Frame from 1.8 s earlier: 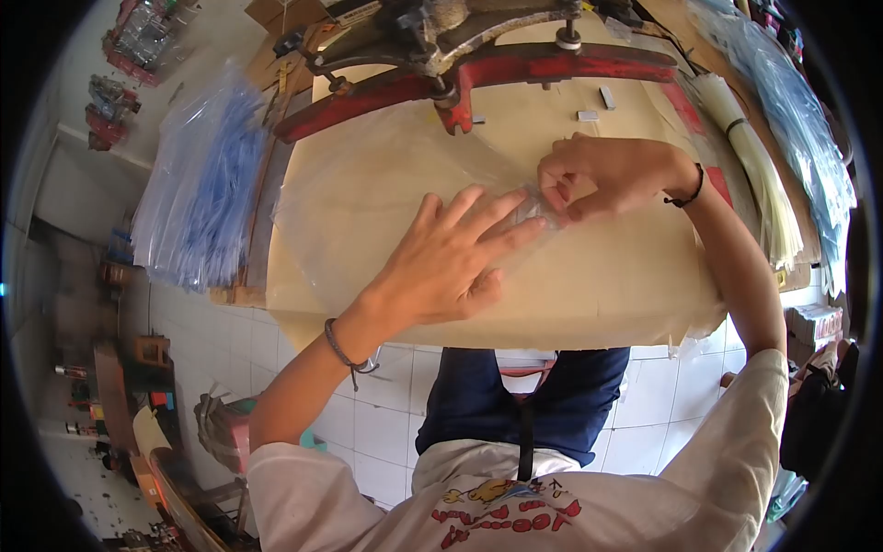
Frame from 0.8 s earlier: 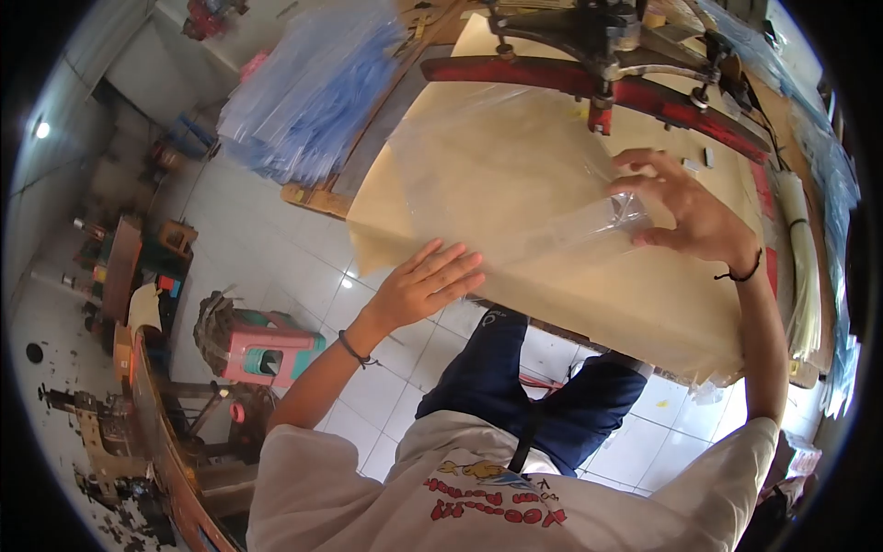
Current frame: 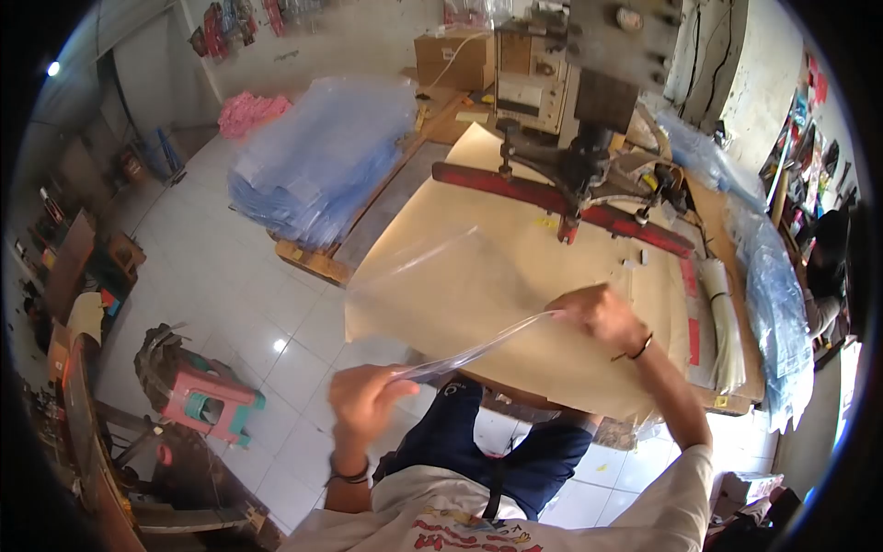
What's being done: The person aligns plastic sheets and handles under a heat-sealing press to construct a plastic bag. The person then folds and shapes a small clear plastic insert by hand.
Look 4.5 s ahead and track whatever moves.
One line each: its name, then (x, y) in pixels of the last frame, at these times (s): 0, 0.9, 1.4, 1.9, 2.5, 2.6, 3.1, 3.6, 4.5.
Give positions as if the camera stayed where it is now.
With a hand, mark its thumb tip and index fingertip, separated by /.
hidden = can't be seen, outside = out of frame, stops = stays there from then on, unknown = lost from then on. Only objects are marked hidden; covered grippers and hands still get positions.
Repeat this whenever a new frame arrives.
clear plastic bag sheet: (444, 301) (428, 317) (427, 350) (447, 256) (490, 233) (501, 233) (546, 223) (555, 225) (585, 230)
left hand: (416, 382)/(396, 371) (434, 421)/(453, 416) (441, 455)/(447, 440) (409, 319)/(407, 299) (425, 256)/(411, 230) (439, 249)/(426, 222) (464, 215)/(475, 209) (493, 225)/(495, 208) (519, 223)/(536, 210)
right hand: (568, 325)/(554, 314) (454, 425)/(455, 407) (506, 315)/(507, 322) (557, 266)/(549, 258) (578, 259)/(578, 244) (589, 257)/(592, 245) (605, 264)/(614, 248) (625, 261)/(621, 247) (636, 265)/(634, 246)

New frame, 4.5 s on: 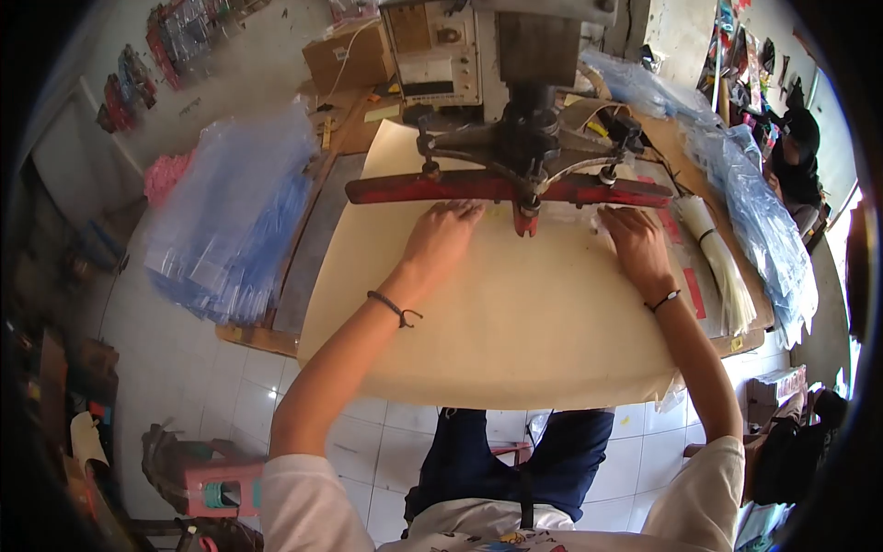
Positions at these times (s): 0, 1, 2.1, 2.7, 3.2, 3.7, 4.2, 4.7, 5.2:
left hand: (465, 224)/(480, 202) (496, 230)/(495, 205) (512, 248)/(512, 213) (528, 253)/(524, 222) (526, 256)/(527, 209) (602, 259)/(600, 219) (610, 258)/(603, 215) stops
right hand: (612, 231)/(605, 211) (589, 244)/(601, 205) (596, 250)/(603, 228) (600, 254)/(616, 224) (598, 255)/(615, 222) (616, 256)/(630, 219) (618, 253)/(625, 214) stops

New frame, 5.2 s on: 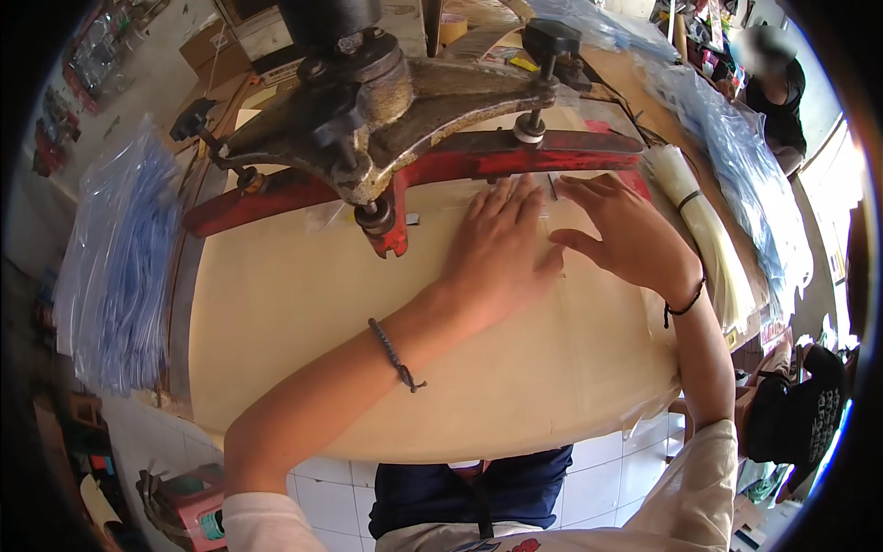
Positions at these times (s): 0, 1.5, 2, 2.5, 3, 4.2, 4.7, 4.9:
right hand: (562, 236)/(566, 185) (539, 218)/(546, 154) (544, 220)/(551, 154) (548, 218)/(548, 156) (549, 218)/(553, 152) (543, 221)/(544, 155) (552, 222)/(549, 157) (551, 219)/(547, 161)

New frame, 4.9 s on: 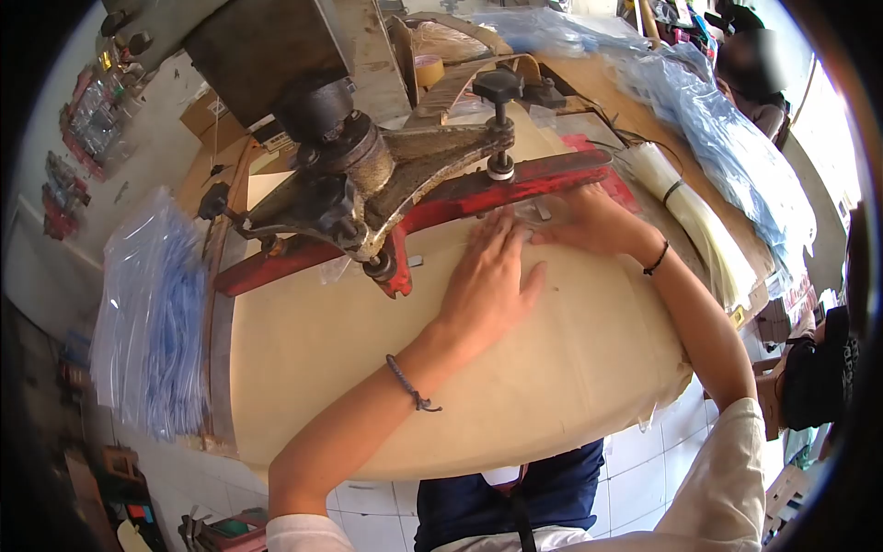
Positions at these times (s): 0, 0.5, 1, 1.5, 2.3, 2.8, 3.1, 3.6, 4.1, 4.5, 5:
right hand: (538, 240)/(528, 187) (540, 241)/(529, 188) (540, 239)/(532, 184) (539, 242)/(533, 190) (539, 243)/(535, 200) (540, 244)/(534, 201) (538, 255)/(531, 218) (539, 256)/(530, 221) (537, 258)/(531, 211) (538, 256)/(545, 188) (539, 261)/(530, 216)

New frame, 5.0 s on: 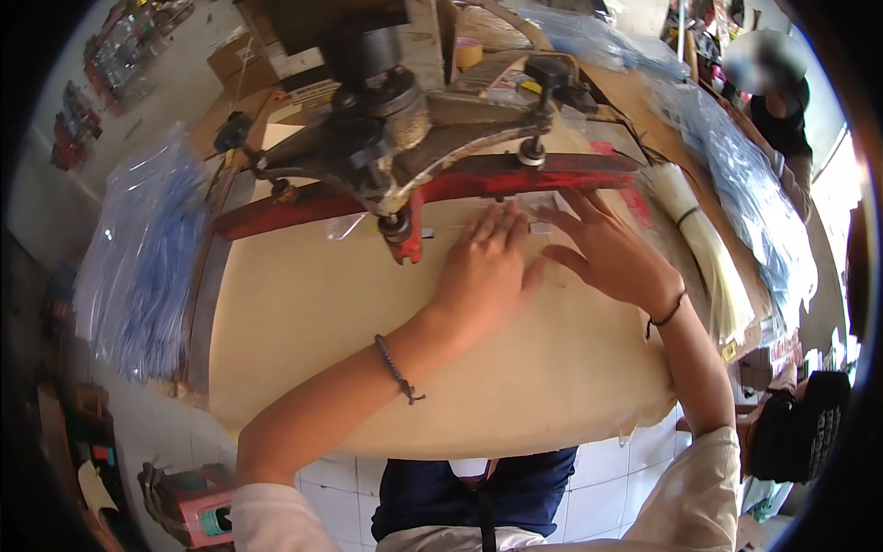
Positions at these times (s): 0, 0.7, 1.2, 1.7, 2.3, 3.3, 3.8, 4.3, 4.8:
left hand: (534, 261)/(516, 214) (532, 271)/(509, 220) (447, 302)/(430, 231) (420, 285)/(377, 221) (402, 292)/(383, 236) (409, 296)/(388, 235) (419, 295)/(385, 245) (419, 293)/(388, 235) (420, 293)/(390, 232)

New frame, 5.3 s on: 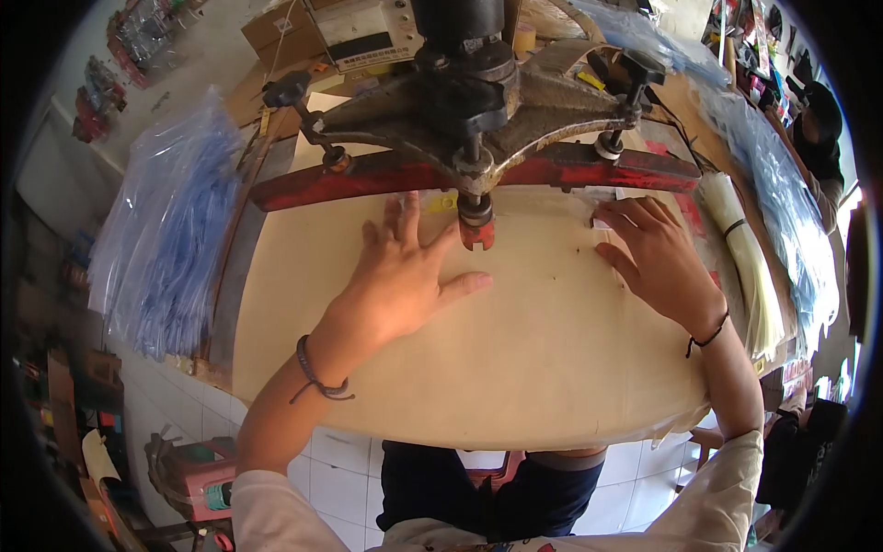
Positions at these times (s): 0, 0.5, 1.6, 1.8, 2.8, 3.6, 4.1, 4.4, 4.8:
clear plastic bag sheet: (510, 196) (514, 196) (502, 206) (502, 206) (502, 237) stops
left hand: (478, 283)/(437, 213) (453, 284)/(417, 212) (429, 302)/(392, 223) (435, 295)/(396, 222) (429, 465)/(416, 438) (431, 476)/(433, 455) (442, 533)/(450, 520) (402, 537)/(406, 531) (387, 527)/(387, 522)
right hand: (607, 247)/(607, 219) (612, 251)/(608, 217) (611, 258)/(604, 212) (609, 247)/(607, 212) (747, 317)/(748, 314) (761, 433)/(759, 414) outside/(500, 543) outside/(543, 548) (557, 549)/(571, 531)

